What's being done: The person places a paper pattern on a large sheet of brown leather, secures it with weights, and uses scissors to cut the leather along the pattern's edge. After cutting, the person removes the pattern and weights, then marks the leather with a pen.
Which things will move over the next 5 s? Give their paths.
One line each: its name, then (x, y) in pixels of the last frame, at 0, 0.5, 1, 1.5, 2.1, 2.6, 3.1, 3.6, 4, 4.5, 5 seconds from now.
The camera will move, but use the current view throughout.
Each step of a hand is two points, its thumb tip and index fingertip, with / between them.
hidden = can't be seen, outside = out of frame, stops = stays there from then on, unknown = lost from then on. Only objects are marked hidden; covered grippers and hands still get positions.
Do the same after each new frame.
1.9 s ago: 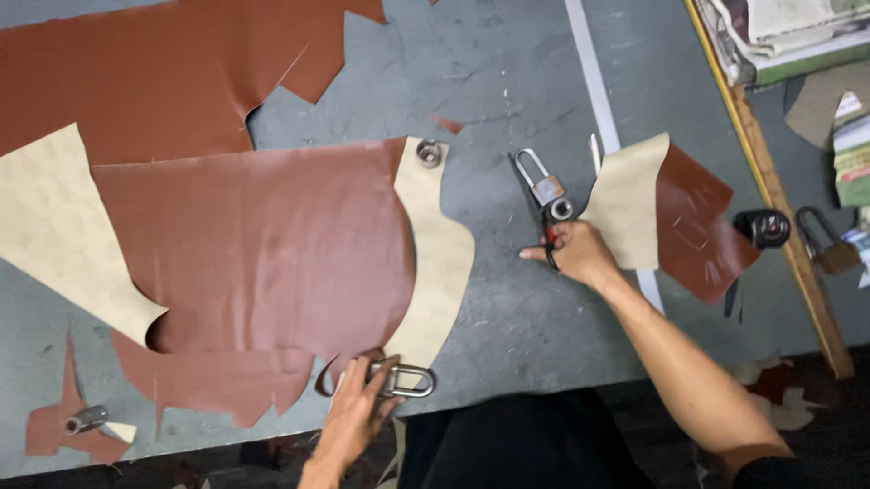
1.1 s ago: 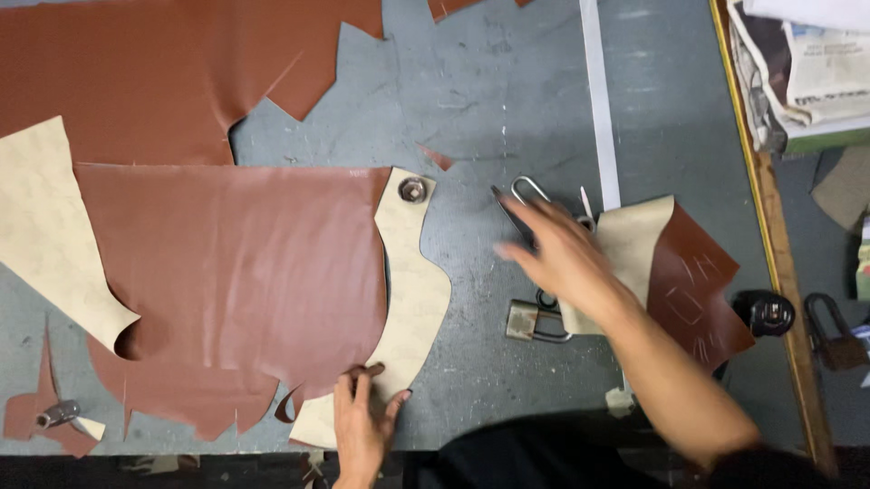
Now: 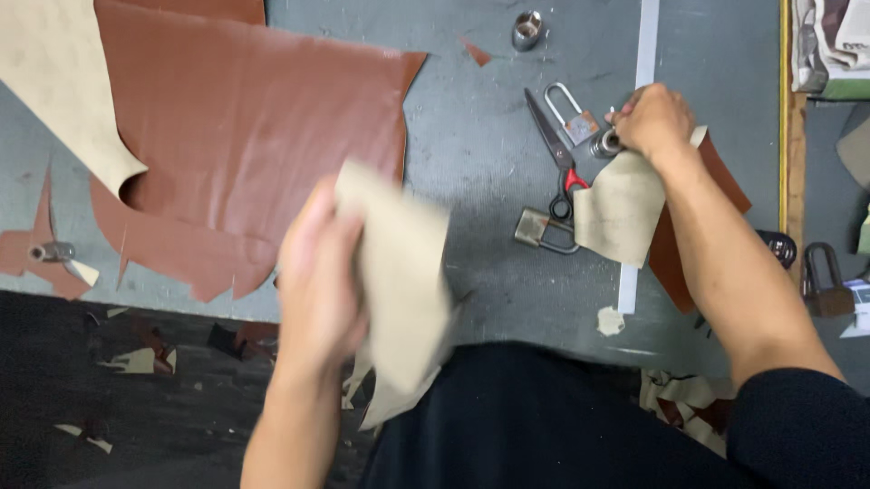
curved brown leather strip with cream backing: (401, 278) (440, 151) (459, 164) (445, 181) (455, 176) (454, 175) (456, 169) (454, 171) (445, 173) (440, 152) (560, 360)
white marking pen: hidden (657, 98) (528, 240) (474, 275) (457, 274) (470, 274) (463, 241) (468, 228) (484, 224) (582, 299) (630, 385)
left hand: (348, 210)/(377, 192) (464, 251)/(443, 232) (409, 261)/(413, 251) (374, 269)/(373, 254) (437, 297)/(433, 248) (438, 298)/(433, 245) (438, 293)/(435, 224) (437, 295)/(434, 226) (438, 289)/(430, 224) (434, 213)/(431, 187) (558, 382)/(593, 361)
right hand: (603, 115)/(620, 114) (670, 68)/(671, 62) (525, 258)/(515, 235) (466, 276)/(459, 263) (448, 285)/(440, 273) (464, 277)/(461, 269) (456, 249)/(452, 243) (462, 239)/(456, 228) (474, 227)/(478, 218) (561, 289)/(555, 270) (601, 399)/(606, 368)

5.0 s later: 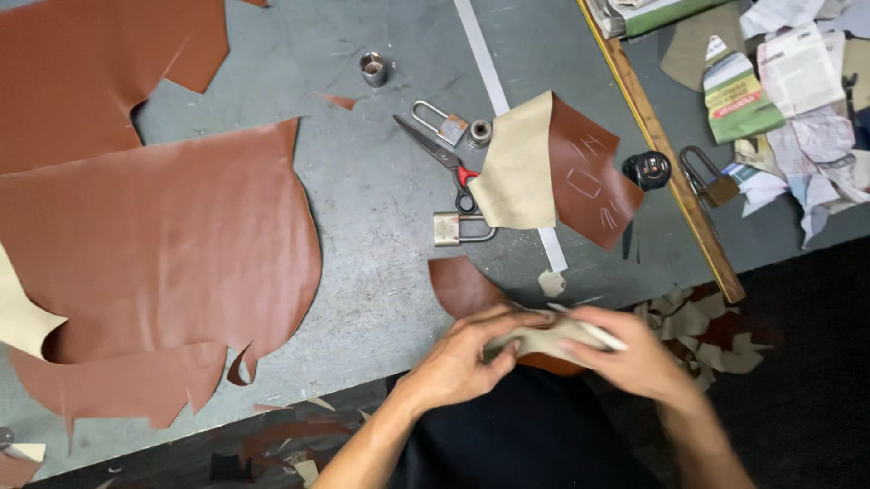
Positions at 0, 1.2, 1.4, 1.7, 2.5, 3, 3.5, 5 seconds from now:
white marking pen: (589, 327) (558, 261) (470, 258) (327, 207) (279, 149) stops
left hand: (510, 347)/(532, 314) (268, 286)/(277, 273) (239, 292)/(249, 282) (243, 244)/(252, 233) (246, 154)/(265, 170) stops
right hand: (571, 351)/(566, 322) (545, 261)/(545, 245) (451, 256)/(452, 237) (315, 213)/(311, 197) (267, 157)/(261, 138) stops

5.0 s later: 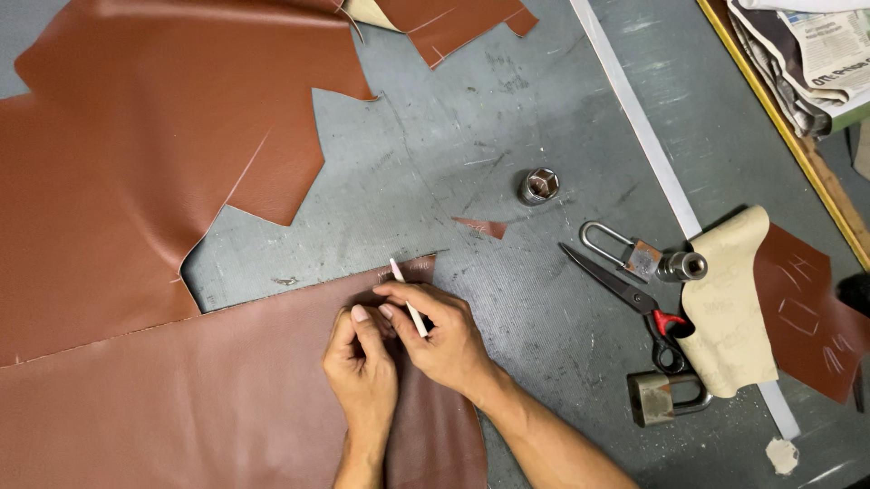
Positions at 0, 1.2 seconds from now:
left hand: (363, 309)/(383, 322) (332, 321)/(376, 342)

